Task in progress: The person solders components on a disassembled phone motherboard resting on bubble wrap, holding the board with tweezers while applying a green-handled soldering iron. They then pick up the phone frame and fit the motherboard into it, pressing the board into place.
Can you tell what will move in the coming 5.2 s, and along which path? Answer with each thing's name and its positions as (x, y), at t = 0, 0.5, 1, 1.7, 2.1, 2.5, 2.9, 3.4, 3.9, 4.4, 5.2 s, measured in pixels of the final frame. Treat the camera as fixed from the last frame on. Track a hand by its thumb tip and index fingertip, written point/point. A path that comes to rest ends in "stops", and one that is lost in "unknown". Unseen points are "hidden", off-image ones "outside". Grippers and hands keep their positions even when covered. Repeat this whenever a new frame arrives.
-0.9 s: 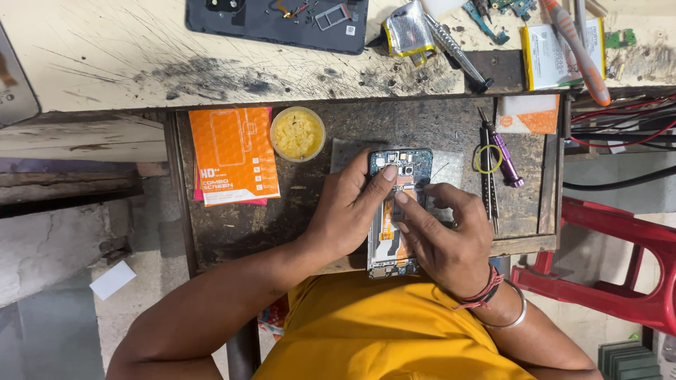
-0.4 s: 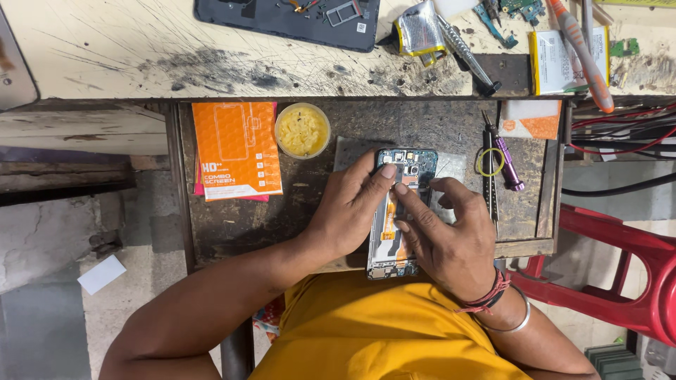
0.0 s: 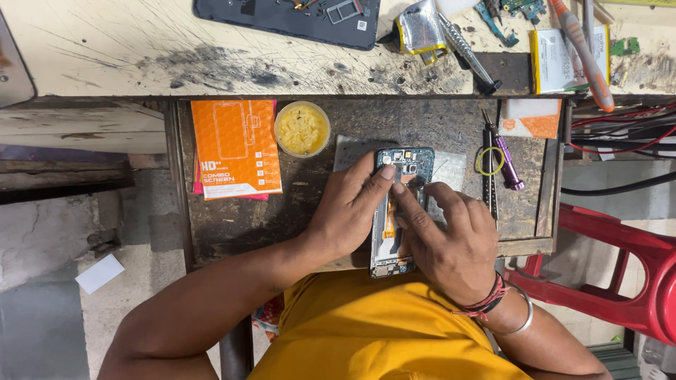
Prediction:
open phone frame with motherboard: (399, 212) (403, 210) (410, 213) (408, 213) (407, 214) (408, 214) (408, 215) (407, 215) (410, 217) (411, 218) (420, 238)
left hand: (392, 168)/(402, 170) (395, 172)/(401, 172) (402, 180)/(410, 177) (402, 181)/(410, 177) (403, 182)/(410, 179) (403, 184)/(411, 177) (404, 186)/(410, 181) (405, 187)/(411, 181) (407, 190)/(414, 182) (409, 195)/(416, 181) (420, 210)/(415, 192)
right hand: (407, 220)/(396, 187) (427, 211)/(442, 185) (440, 199)/(453, 174) (443, 196)/(445, 175) (444, 198)/(446, 176) (443, 197)/(447, 176) (442, 197)/(446, 176) (443, 196)/(447, 175) (443, 192)/(448, 173) (448, 190)/(452, 174) (433, 214)/(432, 199)

